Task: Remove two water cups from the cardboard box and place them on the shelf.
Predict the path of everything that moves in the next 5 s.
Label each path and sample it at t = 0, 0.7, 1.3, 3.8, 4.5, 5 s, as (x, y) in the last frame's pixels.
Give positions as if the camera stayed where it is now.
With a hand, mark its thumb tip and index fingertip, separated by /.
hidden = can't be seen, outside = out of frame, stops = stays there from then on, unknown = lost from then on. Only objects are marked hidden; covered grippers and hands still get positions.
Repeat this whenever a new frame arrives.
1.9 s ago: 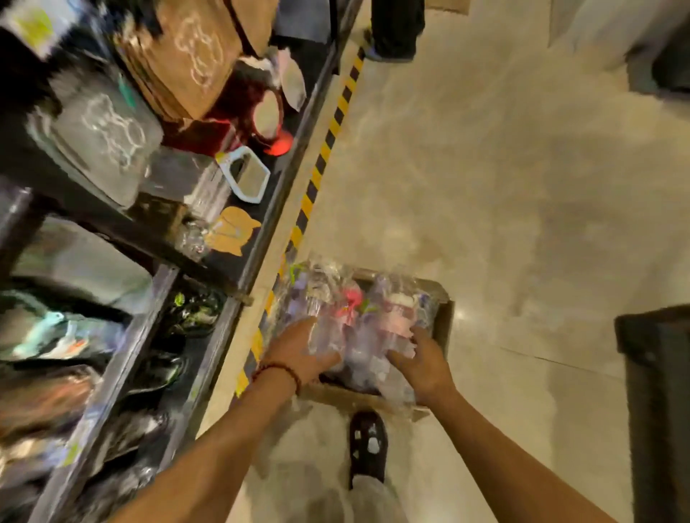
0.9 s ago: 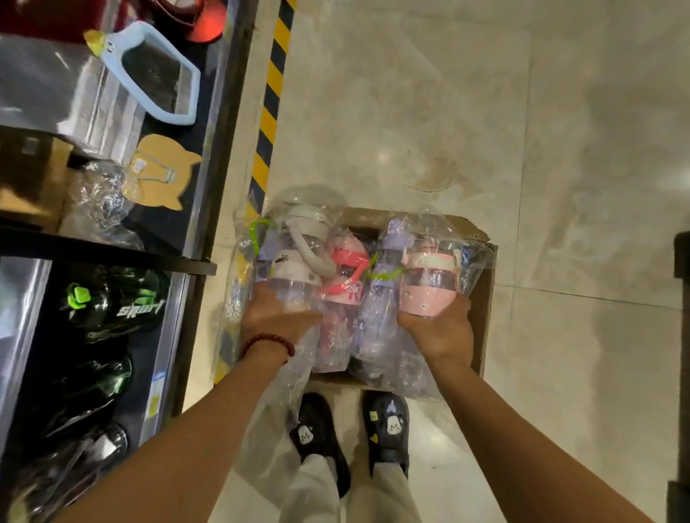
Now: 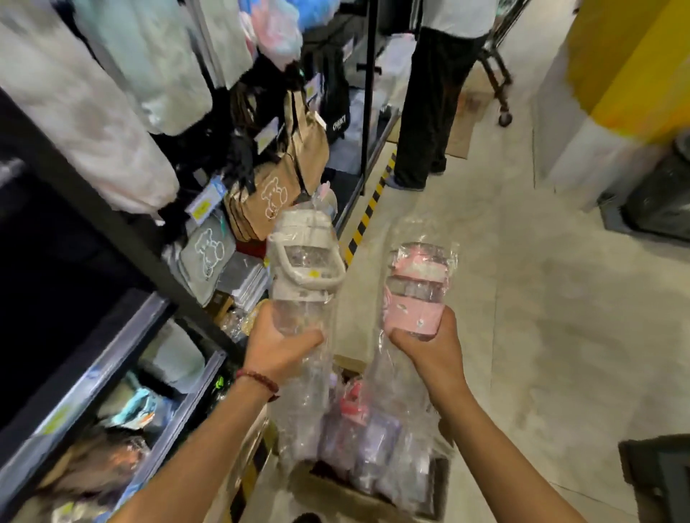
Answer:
clear water bottle with pale pink lid and band: (412, 324) outside hidden hidden hidden hidden
right hand: (384, 330)/(420, 301) outside unknown

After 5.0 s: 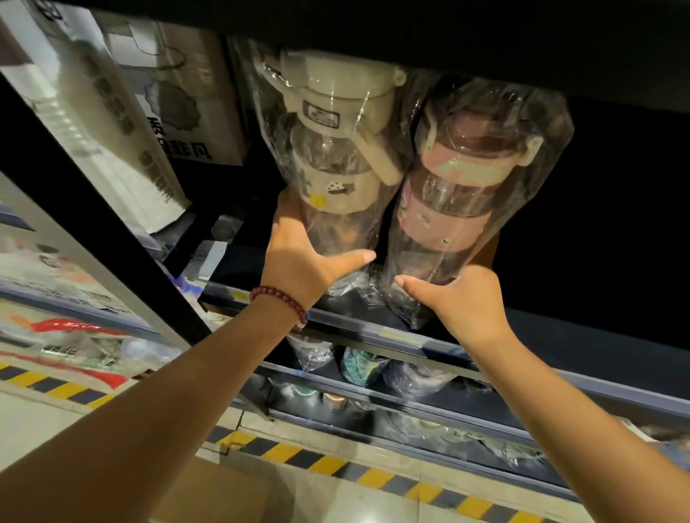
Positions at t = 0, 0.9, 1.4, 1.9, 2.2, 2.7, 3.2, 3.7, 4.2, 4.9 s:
clear water bottle with cream lid and handle: (336, 181) (320, 121) (320, 124) (319, 170) stops
clear water bottle with pale pink lid and band: (447, 212) (405, 151) (401, 145) (396, 184) stops
left hand: (374, 247)/(310, 233) (335, 209)/(297, 153) (334, 201)/(297, 156) (381, 355)/(363, 282) outside unknown
right hand: (397, 272)/(423, 279) (366, 215)/(429, 175) (363, 212)/(422, 162) (478, 369)/(499, 312) outside unknown

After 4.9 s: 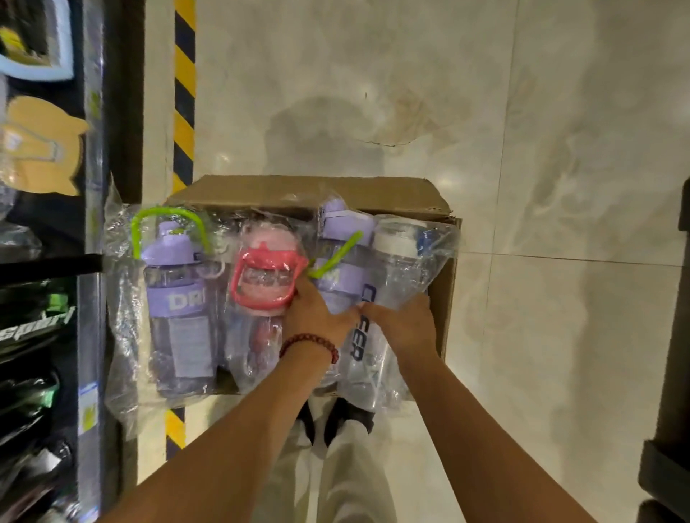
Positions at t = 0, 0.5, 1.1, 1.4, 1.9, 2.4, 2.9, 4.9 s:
purple spout bottle with green strap: (337, 289) (347, 310) (58, 384) hidden hidden hidden hidden hidden
clear CHEER bottle with white lid: (383, 313) (402, 329) (421, 456) hidden hidden hidden hidden hidden
left hand: (360, 304)/(309, 271) (365, 322)/(345, 309) unknown
right hand: (360, 307)/(383, 288) (382, 325)/(394, 297) outside/(425, 390) unknown

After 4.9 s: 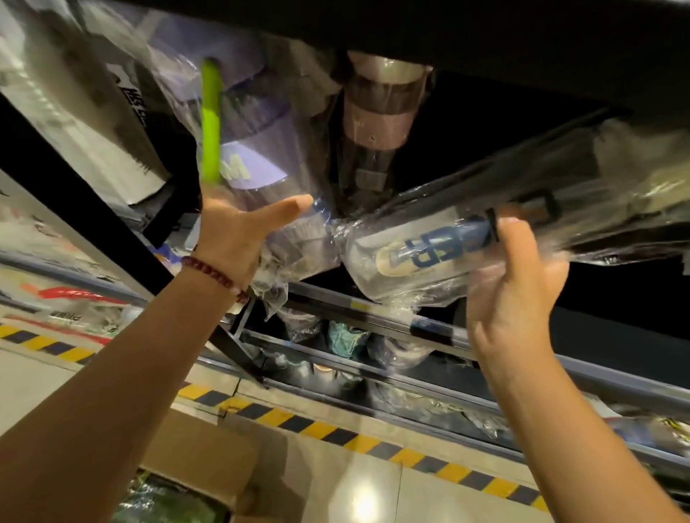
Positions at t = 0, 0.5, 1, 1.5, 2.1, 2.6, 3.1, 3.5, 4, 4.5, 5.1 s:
purple spout bottle with green strap: (250, 156) (284, 177) (288, 175) (265, 165) (256, 164) (251, 183) stops
clear CHEER bottle with white lid: (507, 224) (410, 187) (391, 185) (372, 175) (367, 170) (347, 204) stops
left hand: (309, 198)/(274, 221) (316, 240)/(267, 163) (311, 256)/(261, 194) (280, 243)/(238, 200) (280, 245)/(232, 196) (299, 350)/(261, 278) outside unknown
right hand: (491, 215)/(513, 221) (360, 210)/(387, 239) (339, 269)/(395, 241) (325, 256)/(366, 243) (323, 258)/(364, 241) (403, 366)/(445, 296) outside unknown

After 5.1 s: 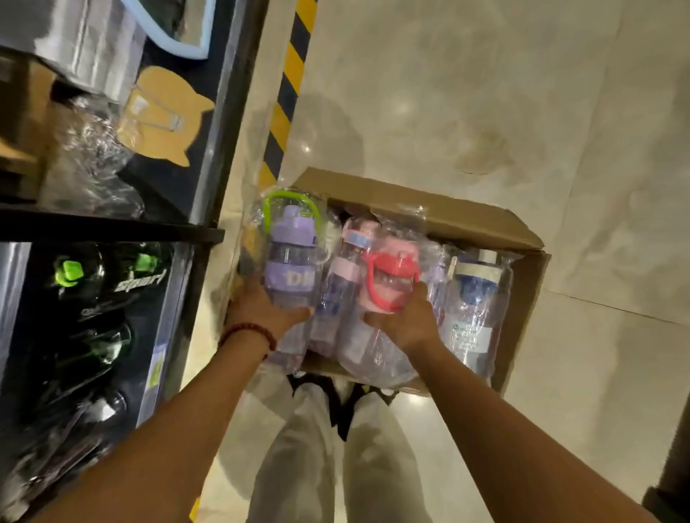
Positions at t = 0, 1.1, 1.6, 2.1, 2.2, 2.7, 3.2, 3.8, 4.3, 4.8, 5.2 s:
purple DREAM bottle with green handle: (289, 286) outside hidden hidden hidden hidden hidden hidden hidden hidden hidden

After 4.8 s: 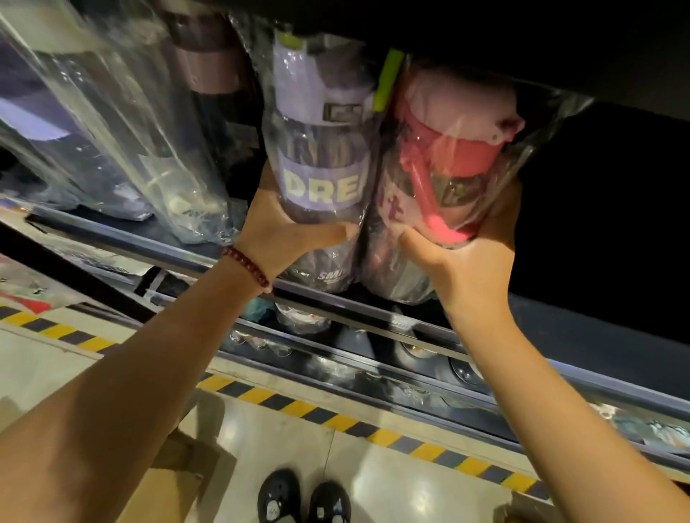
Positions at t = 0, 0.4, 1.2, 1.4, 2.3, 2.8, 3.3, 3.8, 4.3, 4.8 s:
purple DREAM bottle with green handle: (321, 178) (331, 185) (312, 127) (314, 114) (317, 123) (319, 172) (319, 172) (319, 172) hidden hidden
pink bottle with coral red handle: (433, 189) (432, 206) (416, 137) (414, 129) (414, 145) (431, 179) (431, 179) (431, 179) hidden hidden
left hand: (355, 235)/(328, 179) (358, 265)/(320, 195) (330, 191)/(298, 157) (331, 187)/(301, 161) (340, 188)/(295, 153) (398, 367)/(378, 263) outside outside outside outside
right hand: (396, 220)/(428, 196) (387, 264)/(442, 260) unknown

